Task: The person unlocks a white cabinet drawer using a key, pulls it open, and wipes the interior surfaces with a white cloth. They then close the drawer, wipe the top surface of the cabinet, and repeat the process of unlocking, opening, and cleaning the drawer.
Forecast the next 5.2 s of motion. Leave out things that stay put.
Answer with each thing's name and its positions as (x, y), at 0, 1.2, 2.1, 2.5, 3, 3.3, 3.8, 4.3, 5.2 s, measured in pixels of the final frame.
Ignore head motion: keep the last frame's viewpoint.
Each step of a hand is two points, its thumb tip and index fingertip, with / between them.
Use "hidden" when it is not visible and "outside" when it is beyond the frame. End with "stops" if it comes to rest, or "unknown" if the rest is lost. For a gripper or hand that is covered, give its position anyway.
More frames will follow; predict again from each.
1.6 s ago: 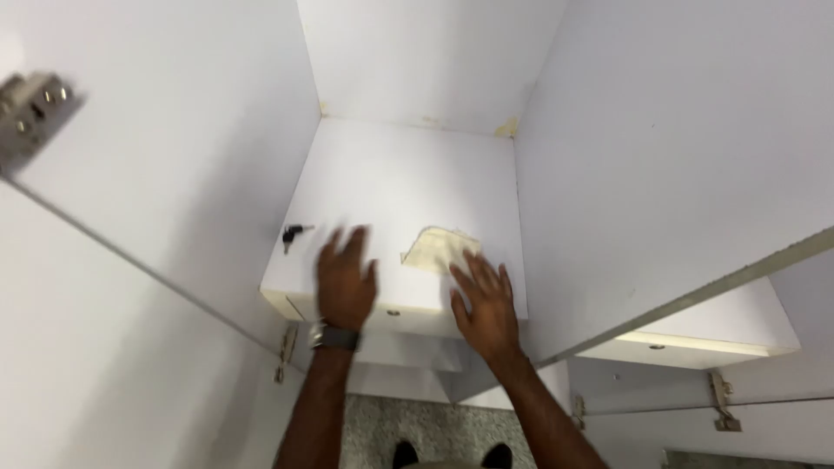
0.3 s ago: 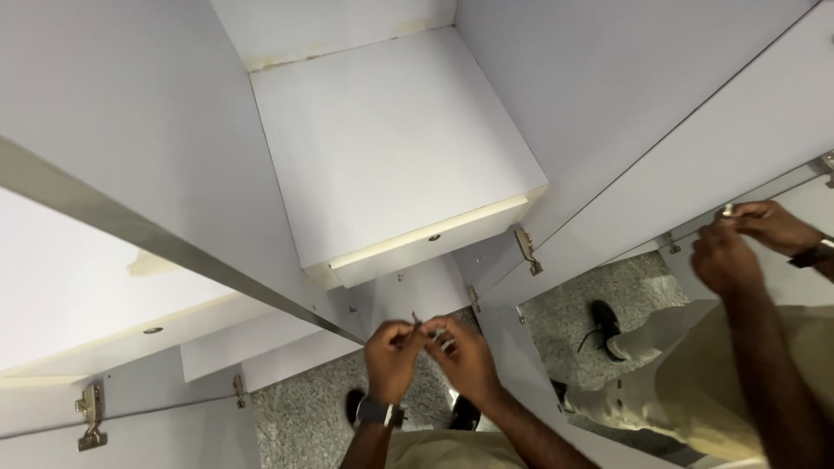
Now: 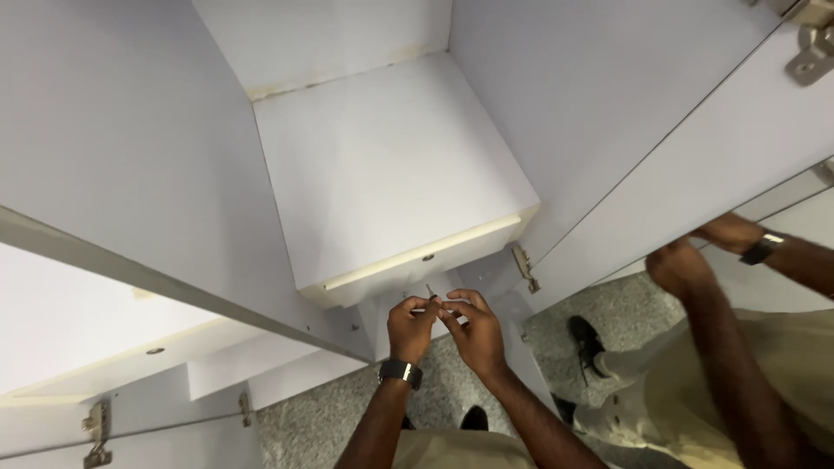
bunch of black-headed keys: (434, 300) (439, 266) (437, 261) (437, 261) (442, 269) (439, 260) (461, 297) (446, 288) (439, 266)
left hand: (438, 300)/(438, 308) (443, 274)/(438, 277) (438, 270)/(437, 266) (435, 268)/(436, 266) (434, 266)/(433, 265) (437, 267)/(436, 264) (450, 305)/(455, 311) (447, 273)/(440, 286) (445, 285)/(439, 268)
right hand: (442, 313)/(442, 304) (447, 276)/(440, 277) (444, 261)/(438, 266) (443, 258)/(442, 263) (444, 258)/(436, 268) (442, 261)/(449, 270) (471, 296)/(456, 297) (450, 293)/(451, 290) (439, 268)/(453, 273)

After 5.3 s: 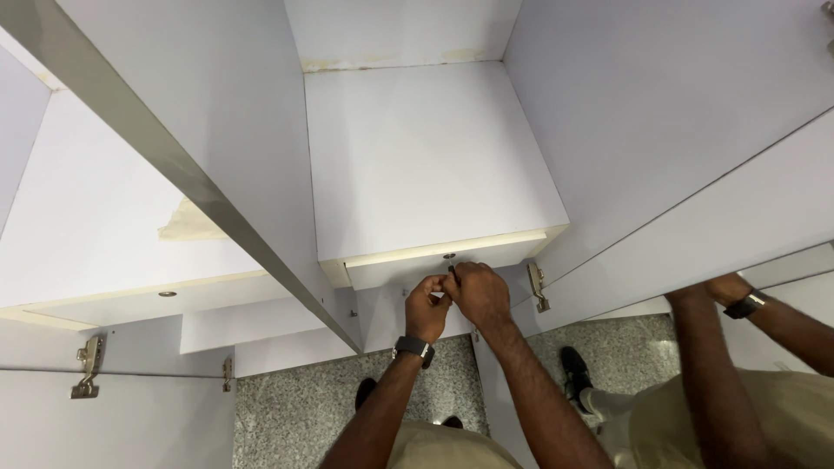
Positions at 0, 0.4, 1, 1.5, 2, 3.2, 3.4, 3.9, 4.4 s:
bunch of black-headed keys: (451, 276) (451, 276) (450, 269) (449, 272) (450, 267) (453, 266) (466, 266) (534, 185) (530, 186)
white lockable drawer: (447, 259) (447, 259) (447, 259) (447, 259) (447, 259) (447, 259) (447, 259) (447, 259) (455, 244)
left hand: (450, 295)/(449, 279) (449, 289)/(450, 281) (452, 281)/(448, 274) (455, 280)/(446, 273) (451, 281)/(447, 272) (423, 271)/(412, 260) (412, 268)/(403, 247) (406, 275)/(403, 249) (406, 271)/(400, 252)
right hand: (449, 277)/(461, 284) (451, 275)/(459, 280) (450, 267)/(457, 273) (448, 261)/(446, 277) (450, 264)/(451, 268) (449, 265)/(456, 270) (466, 268)/(468, 268) (530, 188)/(544, 178) (528, 231)/(542, 234)

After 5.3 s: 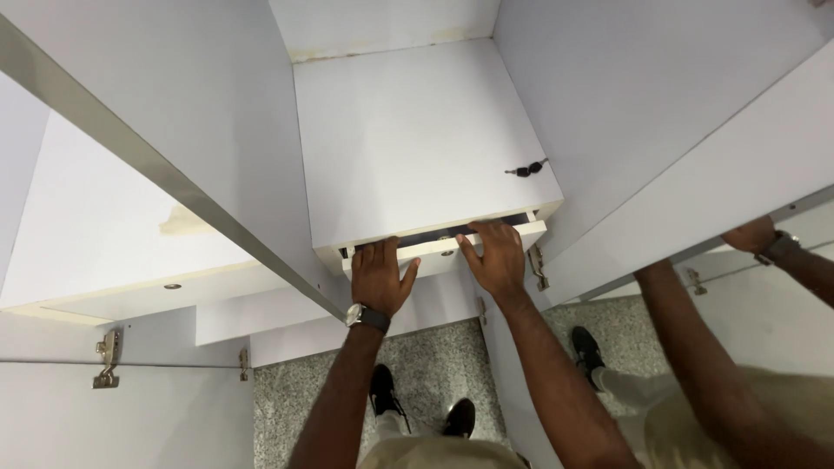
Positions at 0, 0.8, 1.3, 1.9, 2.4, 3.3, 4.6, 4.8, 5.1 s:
white lockable drawer: (446, 245) (441, 286) (445, 313) (463, 351) (463, 350) (479, 347) stops
off-white cloth: (186, 223) (186, 223) (186, 223) (186, 223) (186, 223) (186, 223) (246, 330) (304, 360) (346, 315)
left hand: (417, 260)/(394, 239) (429, 344)/(395, 335) (436, 411)/(401, 401) outside outside (282, 412)/(287, 389) (252, 349)/(248, 339) (314, 368)/(309, 353) (341, 325)/(336, 317)
right hand: (459, 236)/(473, 224) (471, 310)/(473, 313) (486, 375)/(490, 381) outside outside (324, 402)/(336, 386) (274, 341)/(262, 338) (337, 369)/(314, 367) (376, 324)/(360, 311)

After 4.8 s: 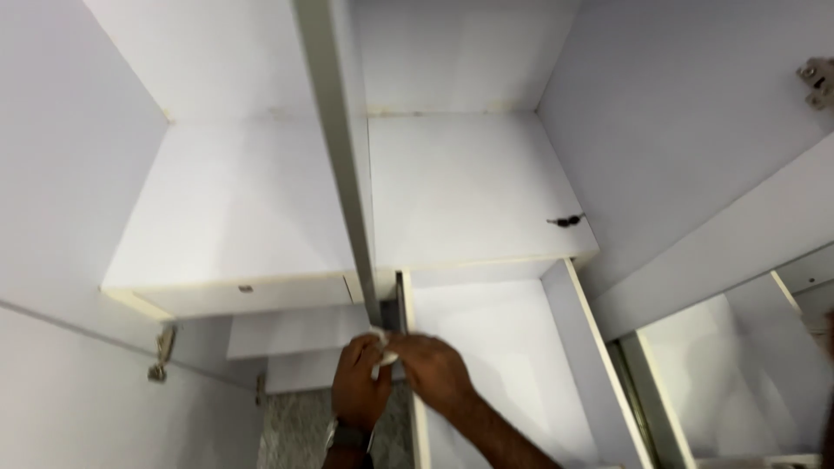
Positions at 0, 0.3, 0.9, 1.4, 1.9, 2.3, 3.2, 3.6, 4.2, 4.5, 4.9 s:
off-white cloth: (382, 349) (419, 314) (425, 292) (430, 352) (425, 352) (441, 385) outside outside outside outside outside
left hand: (386, 362)/(383, 346) (408, 327)/(405, 319) (423, 303)/(416, 288) (428, 366)/(423, 355) (430, 361)/(414, 339) (440, 397)/(426, 371) outside outside outside outside outside
right hand: (408, 362)/(390, 357) (445, 324)/(434, 310) (450, 318)/(422, 284) (464, 377)/(427, 350) (464, 384)/(428, 351) (473, 430)/(443, 380) outside outside outside outside outside

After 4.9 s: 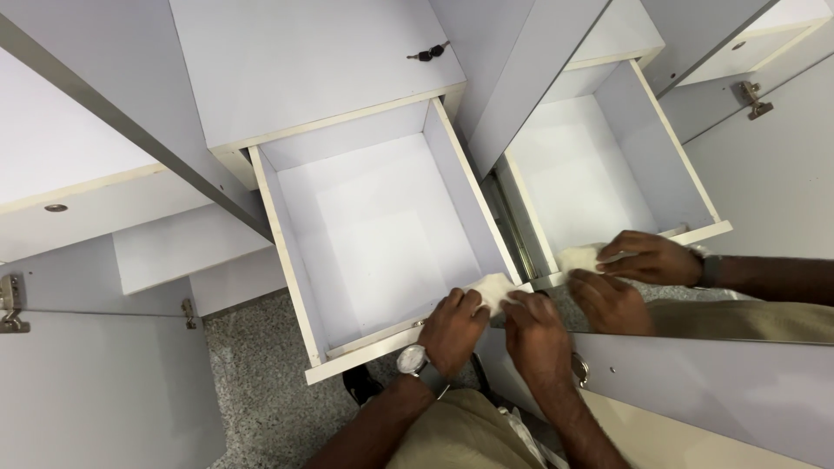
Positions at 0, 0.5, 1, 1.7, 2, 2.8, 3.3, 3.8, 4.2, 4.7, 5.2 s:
off-white cloth: (493, 290) (395, 324) (409, 255) (442, 94) (456, 130) (509, 237) (462, 199) (383, 192) (395, 183) (409, 158) (327, 168)
left hand: (474, 324)/(481, 310) (381, 360)/(386, 352) (392, 245)/(393, 250) (436, 122)/(449, 114) (450, 153)/(459, 154) (507, 267)/(509, 259) (450, 228)/(453, 222) (378, 233)/(377, 206) (402, 223)/(389, 197) (404, 186)/(403, 167) (352, 213)/(331, 179)
right hand: (515, 315)/(507, 304) (416, 349)/(408, 334) (414, 264)/(413, 248) (454, 132)/(455, 126) (467, 171)/(466, 164) (527, 280)/(523, 269) (473, 225)/(476, 229) (397, 222)/(396, 202) (409, 218)/(402, 191) (424, 197)/(420, 167) (360, 198)/(337, 168)

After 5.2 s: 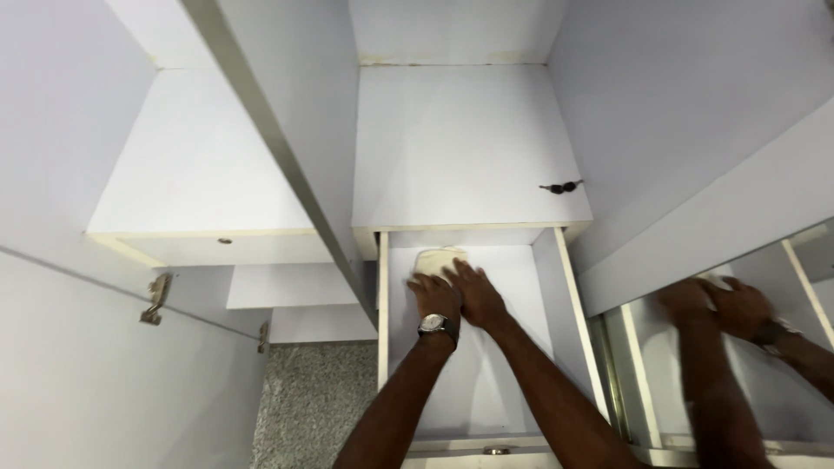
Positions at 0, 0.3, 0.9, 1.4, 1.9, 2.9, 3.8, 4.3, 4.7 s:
off-white cloth: (438, 263) (426, 267) (509, 258) (513, 287) (501, 334) (413, 326) (402, 274) (436, 259) (484, 281)
left hand: (447, 313)/(438, 275) (432, 303)/(423, 273) (501, 288)/(506, 264) (504, 328)/(507, 298) (481, 371)/(486, 354) (433, 365)/(423, 350) (432, 308)/(414, 284) (448, 289)/(432, 271) (475, 316)/(472, 311)
right hand: (458, 298)/(446, 265) (454, 294)/(430, 275) (528, 279)/(534, 260) (531, 316)/(537, 301) (532, 358)/(528, 364) (451, 352)/(421, 331) (409, 297)/(399, 266) (447, 279)/(448, 254) (513, 305)/(508, 283)

